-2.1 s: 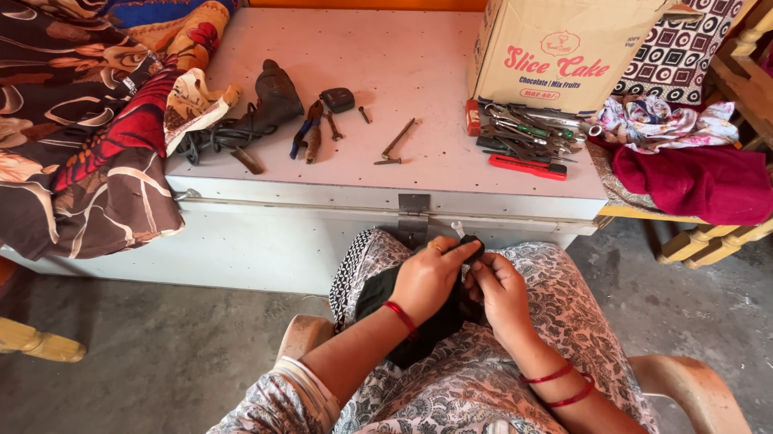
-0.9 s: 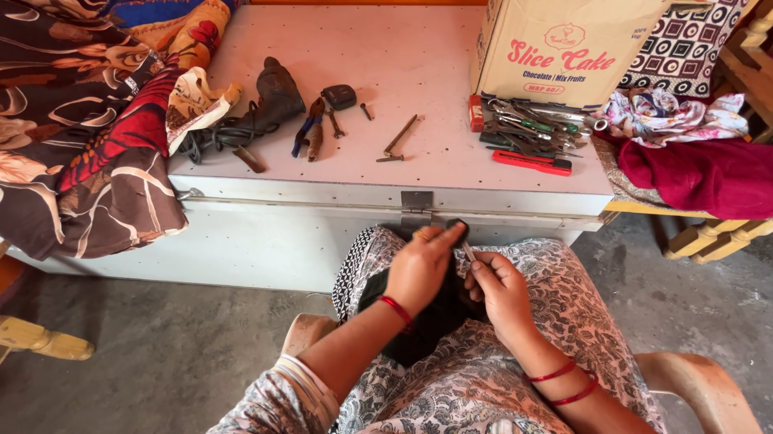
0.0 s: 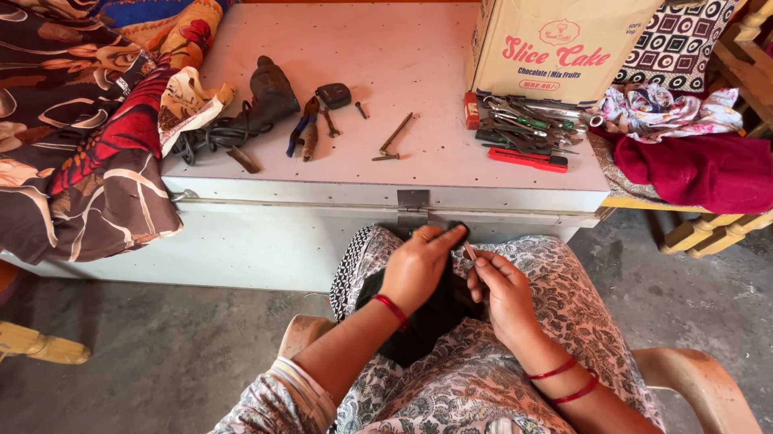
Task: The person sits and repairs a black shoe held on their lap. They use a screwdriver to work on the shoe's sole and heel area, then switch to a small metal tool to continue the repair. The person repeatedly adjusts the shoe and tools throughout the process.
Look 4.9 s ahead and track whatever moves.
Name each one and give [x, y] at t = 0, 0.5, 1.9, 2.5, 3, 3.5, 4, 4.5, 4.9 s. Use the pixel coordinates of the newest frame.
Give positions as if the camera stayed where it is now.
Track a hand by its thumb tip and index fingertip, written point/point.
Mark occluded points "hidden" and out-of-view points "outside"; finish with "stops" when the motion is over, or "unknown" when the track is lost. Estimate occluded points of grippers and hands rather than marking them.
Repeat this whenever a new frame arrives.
small silver wrench: [471, 253] [470, 243] [461, 253] [470, 242] [473, 247] [472, 261] [468, 260] [461, 264] [460, 265]
left hand: [444, 249]/[462, 229] [451, 260]/[471, 240] [447, 261]/[463, 241] [459, 269]/[479, 247] [448, 258]/[468, 237] [442, 253]/[463, 231] [438, 250]/[458, 229] [434, 249]/[451, 229] [430, 250]/[448, 231]
right hand: [480, 262]/[469, 257] [472, 263]/[473, 238] [472, 264]/[476, 235] [487, 255]/[481, 233] [480, 261]/[468, 254] [482, 262]/[469, 268] [476, 264]/[468, 270] [463, 276]/[455, 269] [458, 277]/[456, 277]

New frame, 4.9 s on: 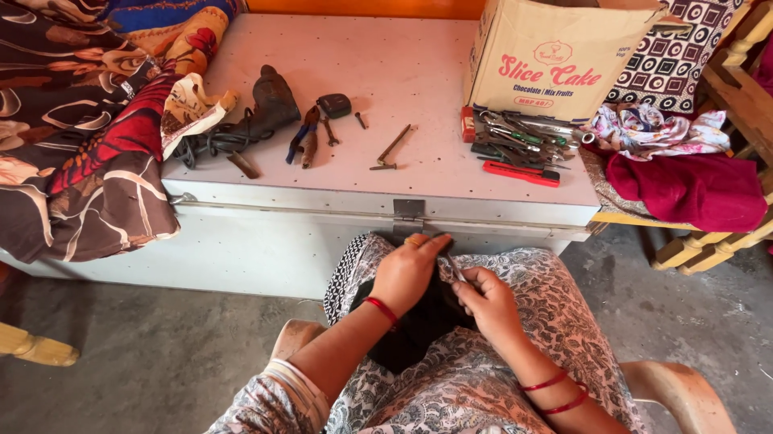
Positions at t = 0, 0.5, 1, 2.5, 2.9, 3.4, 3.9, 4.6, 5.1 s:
small silver wrench: [458, 272] [459, 263] [464, 265] stops
right hand: [456, 285]/[454, 284] [464, 277]/[460, 278] [469, 275]/[465, 274] [483, 265]/[477, 272] stops

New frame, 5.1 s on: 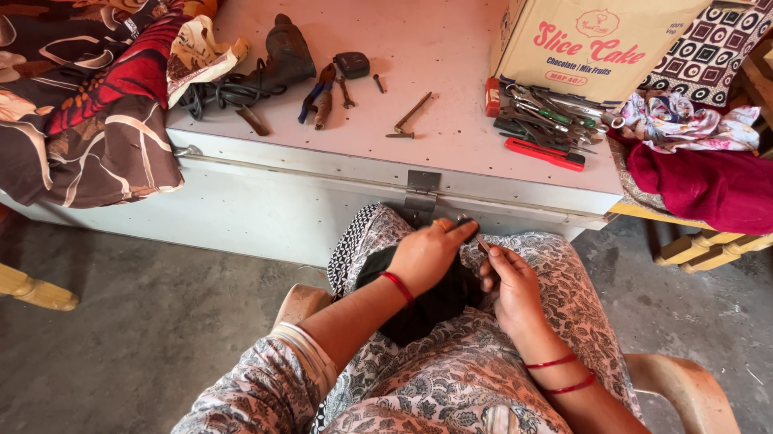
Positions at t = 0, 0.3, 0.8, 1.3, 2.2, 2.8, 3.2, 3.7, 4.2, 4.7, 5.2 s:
small silver wrench: [479, 242] [481, 243] [482, 242] [493, 232] [495, 268] [466, 242] [490, 237] [479, 236] [477, 238] [477, 239] [479, 245]
black cloth: [425, 305] [425, 307] [427, 306] [426, 305] [423, 305] [427, 286] [408, 276] [409, 275] [408, 276] [409, 275] [429, 307]
left hand: [452, 244]/[473, 222] [456, 248]/[480, 227] [454, 245]/[479, 223] [464, 248]/[471, 236] [481, 291]/[474, 277] [439, 206]/[436, 203] [469, 263]/[485, 236] [472, 264]/[495, 242] [468, 257]/[490, 235] [469, 257]/[490, 236] [456, 248]/[478, 227]
right hand: [492, 250]/[486, 253] [495, 251]/[488, 252] [495, 250]/[487, 252] [507, 245]/[498, 246] [502, 246]/[496, 247] [477, 259]/[468, 263] [493, 257]/[481, 249] [490, 258]/[479, 258] [489, 257]/[476, 252] stops

